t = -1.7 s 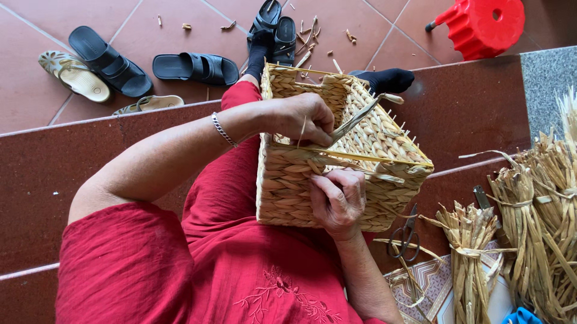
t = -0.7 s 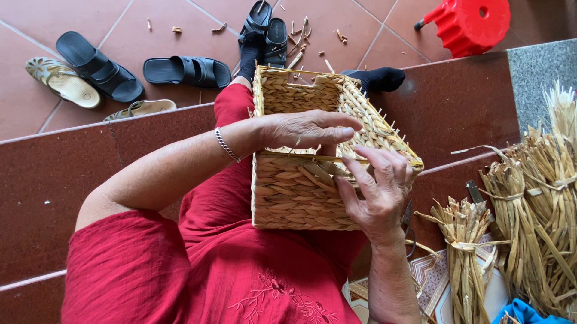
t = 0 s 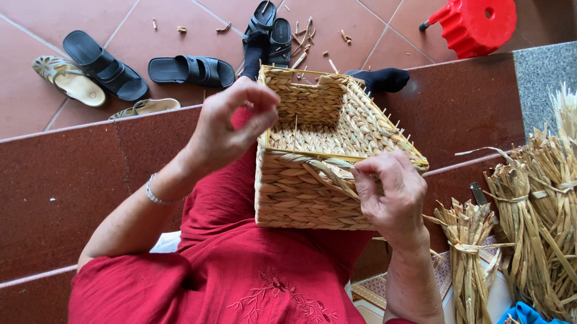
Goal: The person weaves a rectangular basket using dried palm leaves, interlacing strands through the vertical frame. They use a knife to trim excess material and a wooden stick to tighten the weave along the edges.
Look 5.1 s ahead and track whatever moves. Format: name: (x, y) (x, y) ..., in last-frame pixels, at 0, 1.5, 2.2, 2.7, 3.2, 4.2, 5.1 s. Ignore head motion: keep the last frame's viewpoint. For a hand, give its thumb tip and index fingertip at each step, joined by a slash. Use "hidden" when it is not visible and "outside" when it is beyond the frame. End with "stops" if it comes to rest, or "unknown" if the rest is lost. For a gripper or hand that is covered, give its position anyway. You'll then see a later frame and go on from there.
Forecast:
dark metal scissors: (409, 230) (409, 230) (409, 230) (409, 230) (409, 232) (407, 230) (435, 234)
wide dried leaf strand: (335, 178) (326, 114) (329, 124) stops
long thin dried leaf strand: hidden hidden (362, 166) (410, 206) (359, 97) (386, 50) (430, 78)
left hand: (275, 113)/(277, 103) (313, 121)/(327, 122) (350, 157)/(343, 170) (333, 146)/(345, 142) (344, 115)/(336, 126) (352, 105)/(353, 111) (358, 115)/(360, 124)
right hand: (355, 168)/(363, 168) (347, 160)/(358, 164) (346, 161)/(366, 166) (449, 219)/(450, 224) (394, 235)/(408, 233) (390, 225)/(413, 223) (434, 229)/(437, 219)

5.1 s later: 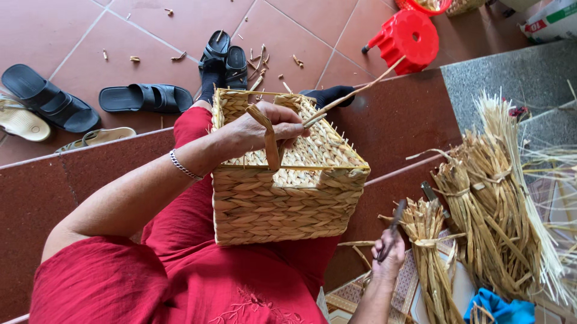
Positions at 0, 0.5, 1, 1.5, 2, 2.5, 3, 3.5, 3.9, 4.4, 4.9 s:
woven rectangular basket: (284, 168) (281, 168) (278, 166) (277, 166) (279, 162) (278, 161) (295, 156) (289, 144) (280, 140) (283, 141) (285, 143)
dark metal scissors: (391, 232) (380, 201) (340, 170) (343, 155) (399, 213) (356, 258) (353, 254) (350, 249) (348, 244) stops
wide dried leaf strand: (270, 140) (270, 140) (270, 140) (270, 140) (270, 138) (275, 117) stops
long thin dried leaf strand: (356, 92) (364, 91) (372, 97) (306, 73) (412, 180) (374, 240) stops
left hand: (303, 128)/(307, 137) (306, 130)/(313, 137) (311, 134)/(315, 142) (307, 131)/(308, 143) (274, 133)/(282, 125) (250, 152)/(259, 147) (248, 142)/(259, 140) (257, 131)/(272, 133) (262, 126)/(275, 120) (265, 155)/(270, 157) (269, 164)/(274, 164)
right hand: (390, 228)/(393, 219) (362, 205)/(374, 181) (317, 170)/(331, 146) (338, 160)/(336, 152) (389, 204)/(402, 201) (347, 251)/(364, 242) (349, 189)/(374, 173) (325, 191)/(333, 185) (267, 170)/(270, 156) (262, 173)/(269, 160) (264, 174)/(272, 166)

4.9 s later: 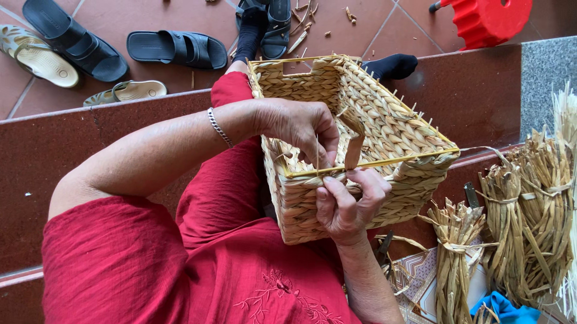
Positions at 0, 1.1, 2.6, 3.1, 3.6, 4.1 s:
left hand: (324, 171)/(327, 169) (317, 193)/(326, 143) (304, 171)/(307, 163) (312, 171)/(312, 162) (311, 172)/(311, 165) (300, 172)/(304, 165)
right hand: (320, 186)/(329, 178) (358, 188)/(360, 185) (347, 197)/(357, 197) (333, 183)/(347, 184) (320, 186)/(326, 186) (311, 184)/(312, 186)

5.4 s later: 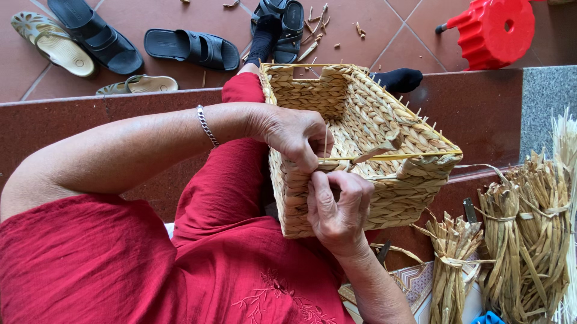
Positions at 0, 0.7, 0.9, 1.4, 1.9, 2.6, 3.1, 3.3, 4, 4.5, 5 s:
woven rectangular basket: (353, 153) (351, 151) (352, 151) (352, 150) (351, 149) (354, 150) (354, 152) (356, 151) (362, 154) (374, 171) (362, 162)
wide dried leaf strand: (377, 149) (377, 149) (377, 149) (377, 149) (377, 149) (377, 149) (377, 149) (377, 149) (377, 149) (377, 149) (366, 115)
left hand: (308, 169)/(313, 168) (308, 159)/(323, 161) (311, 159)/(317, 161) (306, 153)/(320, 154) (314, 151)/(319, 150) (312, 157)/(321, 157) (316, 159)/(316, 161) (321, 152)/(321, 154) (313, 157)/(316, 146) (339, 158)/(343, 128) (357, 139)/(345, 121)
right hand: (316, 179)/(316, 170) (324, 169)/(335, 172) (322, 172)/(338, 171) (320, 172)/(326, 169) (322, 167)/(336, 162) (320, 170)/(341, 163) (322, 176)/(338, 171) (324, 172)/(332, 171) (408, 228)/(415, 230) (408, 225)/(416, 228) (377, 189)/(387, 192)

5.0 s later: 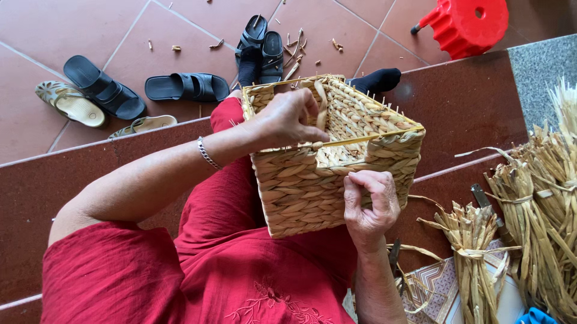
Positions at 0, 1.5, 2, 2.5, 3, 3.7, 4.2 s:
wide dried leaf strand: (322, 110) (337, 161) (354, 134) (360, 134) (355, 142) (370, 129) (369, 146)
left hand: (324, 135)/(312, 122) (295, 165)/(295, 149) (315, 157)/(329, 128) (330, 145)/(336, 140) (335, 143)/(338, 148) (351, 146)/(355, 136) (350, 142)/(344, 147)
right hand: (346, 177)/(353, 177) (340, 168)/(351, 169) (364, 125)/(380, 130) (372, 128)/(389, 123) (359, 152)/(363, 145) (381, 124)/(389, 116) (366, 150)/(376, 141)

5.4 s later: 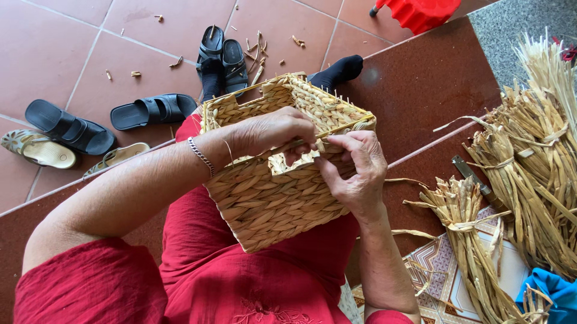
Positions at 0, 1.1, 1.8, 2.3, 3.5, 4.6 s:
woven rectangular basket: (287, 160) (291, 156) (286, 155) (279, 154) (283, 153) (290, 148)
wide dried leaf strand: (321, 146) (328, 139) (310, 135) (280, 142) hidden hidden
left hand: (314, 141)/(308, 152) (323, 137)/(316, 138) (286, 117)/(295, 123) (186, 153)/(188, 139) (218, 152)/(216, 131) (208, 152)/(220, 148)
right hand: (324, 152)/(332, 139) (328, 148)/(331, 140) (314, 152)/(326, 132) (406, 179)/(408, 172) (325, 203)/(327, 199) (278, 197)/(280, 175)

